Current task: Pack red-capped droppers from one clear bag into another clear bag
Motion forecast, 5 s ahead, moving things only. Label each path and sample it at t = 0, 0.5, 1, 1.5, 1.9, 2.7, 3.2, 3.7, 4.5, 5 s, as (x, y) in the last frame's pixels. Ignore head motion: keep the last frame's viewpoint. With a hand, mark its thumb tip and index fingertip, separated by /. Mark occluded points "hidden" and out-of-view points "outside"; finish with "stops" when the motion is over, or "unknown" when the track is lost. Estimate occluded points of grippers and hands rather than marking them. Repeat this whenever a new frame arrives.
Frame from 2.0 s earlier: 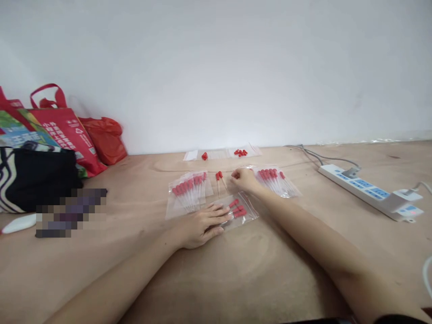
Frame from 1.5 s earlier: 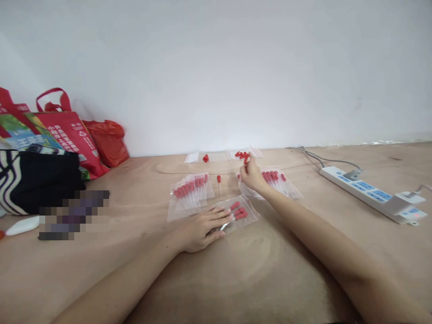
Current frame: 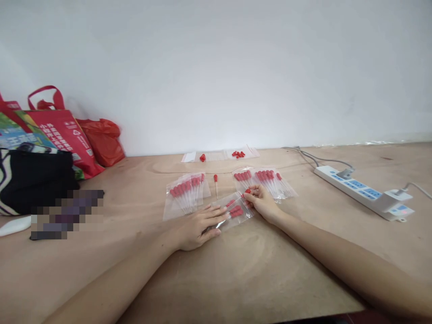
red-capped dropper: (242, 196) (229, 206) hidden hidden hidden hidden hidden hidden hidden hidden
red-capped dropper: (216, 184) (216, 184) (227, 178) (236, 172) (261, 185) (258, 186) (253, 189) (235, 201) (230, 204) hidden
right hand: (244, 193)/(249, 190) (238, 201)/(242, 208) unknown

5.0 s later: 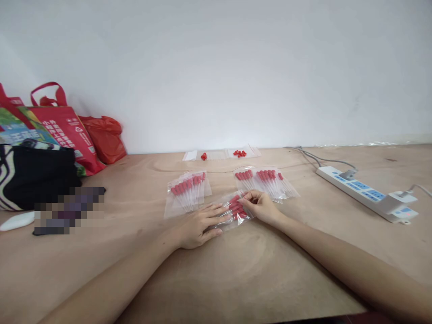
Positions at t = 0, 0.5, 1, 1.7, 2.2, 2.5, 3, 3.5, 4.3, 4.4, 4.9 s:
clear zip bag with a few droppers: (232, 211) (234, 202) (237, 208) (228, 200) (223, 195) (224, 195) (225, 194) (223, 190) stops
left hand: (221, 233)/(233, 218) (220, 230)/(230, 217) (220, 227)/(229, 215) (232, 216)/(234, 201) (220, 210)/(227, 201) (221, 209)/(229, 202) (222, 211)/(225, 199) (215, 205)/(222, 204) (214, 200)/(215, 200) stops
right hand: (239, 200)/(243, 205) (245, 192)/(248, 194) (247, 201)/(256, 212) (236, 211)/(235, 204) (226, 208)/(226, 203) (230, 206)/(228, 203) (234, 213)/(230, 202) (236, 205)/(236, 206) (240, 198)/(238, 199) (240, 197)/(239, 199) (233, 198)/(231, 197)

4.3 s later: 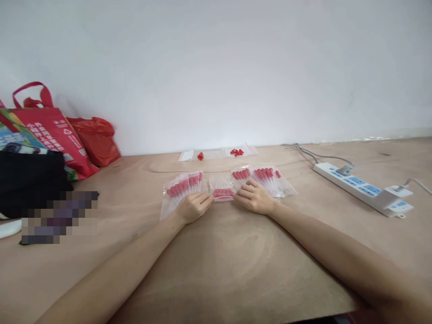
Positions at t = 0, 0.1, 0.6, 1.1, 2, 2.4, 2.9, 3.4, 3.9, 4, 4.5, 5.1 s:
clear bag of red-capped droppers: (243, 176) (243, 176) (243, 176) (243, 176) (243, 176) (243, 176) (243, 176) (244, 177) (245, 163) (242, 167) (227, 195) (225, 192)
left hand: (211, 201)/(213, 201) (212, 201)/(213, 201) (213, 202)/(213, 202) (213, 201)/(213, 201) (209, 200)/(213, 201) (210, 198)/(208, 202) (214, 200)/(215, 195) (214, 202)/(219, 195) (213, 200)/(217, 194) (214, 200)/(217, 190) (218, 204)/(221, 204) (218, 205)/(220, 204)
right hand: (238, 197)/(236, 199) (238, 197)/(236, 199) (230, 198)/(228, 197) (222, 199)/(222, 199) (230, 198)/(232, 201) (242, 194)/(242, 197) (241, 169)/(245, 171) (250, 162)/(249, 163) (257, 155)/(262, 157) (255, 165)/(258, 167) (243, 202)/(244, 200) (237, 200)/(233, 199)

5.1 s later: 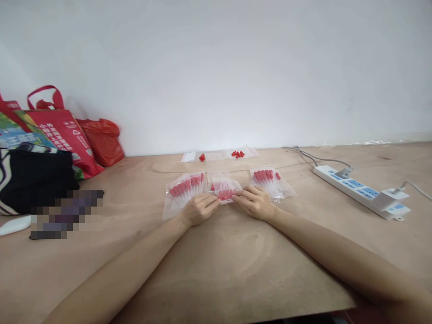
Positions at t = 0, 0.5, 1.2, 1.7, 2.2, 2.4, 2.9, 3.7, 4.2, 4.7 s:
clear bag of red-capped droppers: (226, 191) (227, 188) (229, 188) (230, 189) (236, 178) (233, 181) (237, 179) stops
clear bag of red-capped droppers: (265, 182) (265, 182) (265, 182) (265, 182) (265, 182) (265, 182) (264, 183) (240, 166) (219, 193) (216, 191)
left hand: (219, 204)/(221, 203) (218, 203)/(221, 203) (216, 203)/(222, 203) (218, 202)/(221, 203) (217, 198)/(219, 192) (217, 198)/(219, 192) (217, 199)/(219, 192) (215, 196)/(214, 178) (210, 199)/(220, 194) (212, 200)/(221, 196)
right hand: (238, 200)/(234, 199) (226, 203)/(226, 202) (246, 197)/(244, 198) (238, 200)/(237, 193) (246, 179)/(239, 177) (242, 189)/(238, 184) (262, 170)/(270, 171) (247, 165)/(251, 168) (243, 170)/(246, 173) (240, 169)/(244, 162)

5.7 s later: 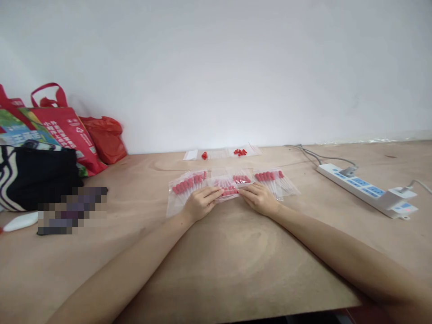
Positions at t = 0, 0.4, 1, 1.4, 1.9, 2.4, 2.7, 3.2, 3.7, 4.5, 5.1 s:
clear bag of red-capped droppers: (228, 189) (229, 187) (229, 187) (227, 186) (228, 186) (226, 185) (242, 172) (260, 177) stops
clear bag of red-capped droppers: (270, 184) (270, 184) (270, 184) (270, 184) (270, 184) (270, 184) (270, 184) (270, 184) (276, 180) (249, 182) (228, 184)
left hand: (217, 198)/(224, 193) (216, 199)/(221, 196) (218, 198)/(222, 198) (216, 198)/(222, 198) (215, 196)/(220, 198) (216, 197)/(219, 197) (215, 196)/(220, 189) (216, 196)/(219, 191) (215, 196)/(218, 192) (215, 190)/(215, 178) (219, 195)/(221, 194)
right hand: (243, 195)/(237, 195) (246, 193)/(241, 194) (230, 197)/(226, 196) (226, 196)/(222, 196) (243, 189)/(241, 190) (233, 192)/(224, 188) (249, 177)/(242, 173) (275, 167)/(278, 171) (275, 170)/(278, 173) unknown

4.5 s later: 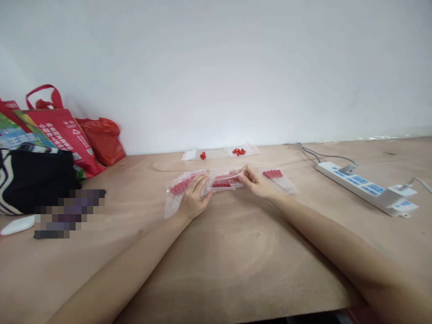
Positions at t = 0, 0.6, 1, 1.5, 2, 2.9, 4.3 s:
clear bag of red-capped droppers: (248, 183) (224, 185) (223, 185) (222, 184) (222, 186) (224, 183) (226, 180)
left hand: (213, 191)/(213, 179) (217, 195)/(219, 194) (215, 195)/(219, 193) (213, 196)/(219, 194) (210, 195)/(218, 195) (210, 191)/(214, 192) (211, 194)/(214, 181)

